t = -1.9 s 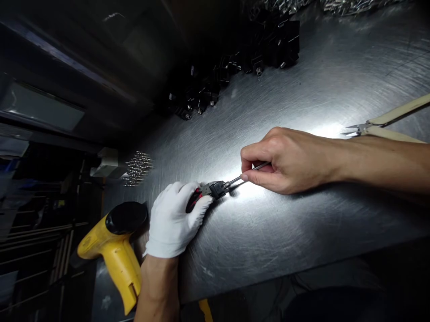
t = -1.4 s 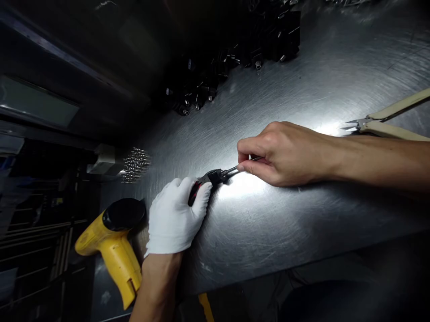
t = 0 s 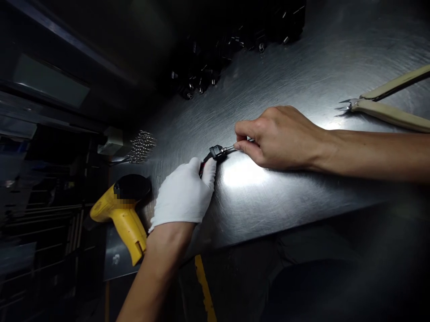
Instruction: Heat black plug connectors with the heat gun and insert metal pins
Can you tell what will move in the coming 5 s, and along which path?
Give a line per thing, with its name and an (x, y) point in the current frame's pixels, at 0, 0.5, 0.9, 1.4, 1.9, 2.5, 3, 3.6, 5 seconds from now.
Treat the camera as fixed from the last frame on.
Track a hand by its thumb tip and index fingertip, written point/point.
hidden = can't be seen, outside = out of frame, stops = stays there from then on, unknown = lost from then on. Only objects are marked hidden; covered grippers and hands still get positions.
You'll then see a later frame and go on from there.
red and black cutting pliers: (203, 165) (206, 163) (208, 162) (209, 162) (212, 161) (203, 172) (202, 176) (203, 176) (212, 177)
thin bent metal rod: (246, 142) (247, 143) (246, 143) (245, 146) (239, 146) (238, 153) (234, 156) (236, 161) (250, 162)
black plug connector: (218, 152) (218, 150) (218, 149) (218, 150) (219, 147) (217, 157) (218, 162) (219, 165) (236, 176)
small metal pin: (226, 149) (227, 149) (227, 149) (226, 149) (229, 147) (228, 154) (226, 157) (227, 163) (241, 171)
left hand: (216, 161)/(205, 175) (219, 158)/(205, 175) (220, 156)/(208, 176) (221, 156)/(209, 174) (223, 155)/(212, 174) (218, 167)/(204, 184) (222, 172)/(201, 188) (223, 173)/(201, 184) (227, 182)/(207, 177)
right hand: (239, 143)/(243, 144) (239, 144)/(243, 144) (241, 144)/(244, 144) (242, 145)/(245, 144) (245, 143)/(247, 143) (245, 149)/(249, 153) (245, 154)/(250, 159) (244, 158)/(250, 160) (254, 163)/(269, 153)

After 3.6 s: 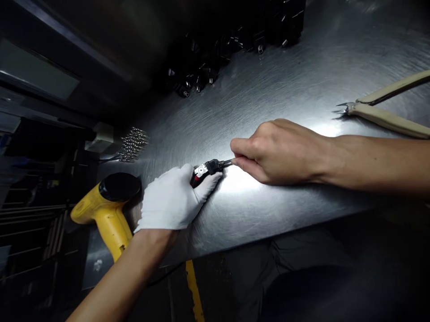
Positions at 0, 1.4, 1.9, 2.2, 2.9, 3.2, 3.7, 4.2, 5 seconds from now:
red and black cutting pliers: (197, 177) (207, 179) (210, 175) (209, 173) (206, 173) (203, 171) (196, 171) (201, 174) (204, 170)
thin bent metal rod: (232, 162) (246, 164) (243, 163) (240, 161) (249, 162) (249, 158) (229, 147) (160, 147) (127, 145)
black plug connector: (214, 166) (232, 178) (233, 176) (233, 174) (229, 172) (227, 170) (222, 164) (216, 164) (218, 163)
small metal pin: (222, 164) (236, 173) (238, 170) (236, 167) (236, 170) (234, 167) (211, 154) (153, 155) hidden
left hand: (218, 175)/(194, 186) (222, 184)/(202, 179) (223, 184)/(205, 177) (222, 181)/(202, 177) (219, 177)/(202, 174) (218, 175)/(200, 175) (214, 170)/(199, 176) (209, 176)/(200, 173) (210, 170)/(202, 167)
right hand: (240, 160)/(246, 162) (251, 165)/(266, 155) (250, 162)/(259, 146) (246, 167)/(253, 150) (251, 165)/(258, 158) (252, 162)/(259, 159) (226, 150)/(242, 151) (161, 149)/(163, 141) (135, 152)/(130, 141)

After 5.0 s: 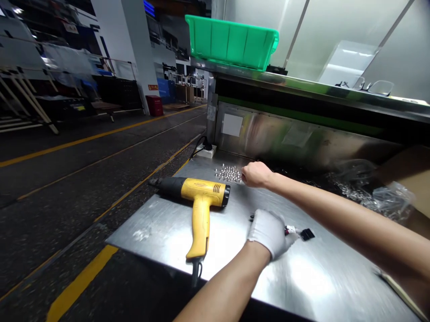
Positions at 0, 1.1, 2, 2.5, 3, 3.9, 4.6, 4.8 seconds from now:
red and black cutting pliers: (287, 230) (289, 230) (289, 229) (288, 229) (283, 224) (277, 211) (271, 202) (275, 204)
thin bent metal rod: (243, 175) (247, 182) (246, 179) (238, 173) (266, 172) outside (353, 204) (349, 204)
left hand: (305, 234)/(276, 225) (301, 234)/(279, 226) (303, 233)/(279, 227) (304, 235)/(278, 225) (285, 229)/(276, 222) (286, 219)/(275, 217) (279, 204)/(275, 195) (283, 209)/(281, 196)
right hand: (244, 182)/(245, 175) (249, 187)/(251, 181) (247, 185)/(248, 179) (237, 176)/(238, 170) (271, 175)/(275, 172) outside (347, 205)/(350, 204) (341, 204)/(341, 204)

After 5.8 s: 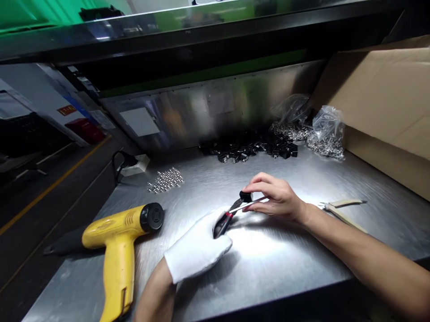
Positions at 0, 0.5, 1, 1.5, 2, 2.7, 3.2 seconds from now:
red and black cutting pliers: (219, 221) (226, 225) (223, 220) (248, 235) (250, 247) outside outside
thin bent metal rod: (251, 203) (246, 211) (252, 193) (276, 180) (275, 191) (262, 198) (274, 232)
black plug connector: (246, 196) (243, 203) (229, 193) (246, 200) (249, 211) outside outside
yellow heat gun: (119, 234) (119, 234) (119, 234) (119, 234) (119, 234) (119, 234) (119, 244)
right hand: (249, 212)/(243, 192) (250, 215)/(240, 201) (249, 200)/(248, 187) (254, 188)/(261, 194) (254, 205)/(269, 203) (268, 202)/(274, 203) (112, 273)/(132, 259)

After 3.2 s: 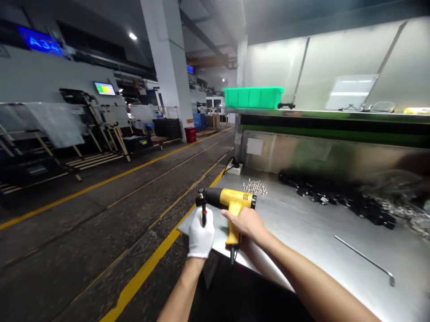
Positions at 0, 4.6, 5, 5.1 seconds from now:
red and black cutting pliers: (204, 215) (243, 225) stops
black plug connector: (200, 200) (246, 213) stops
yellow heat gun: (234, 202) hidden hidden (328, 221)
left hand: (212, 210)/(211, 216) (251, 221)/(250, 219) stops

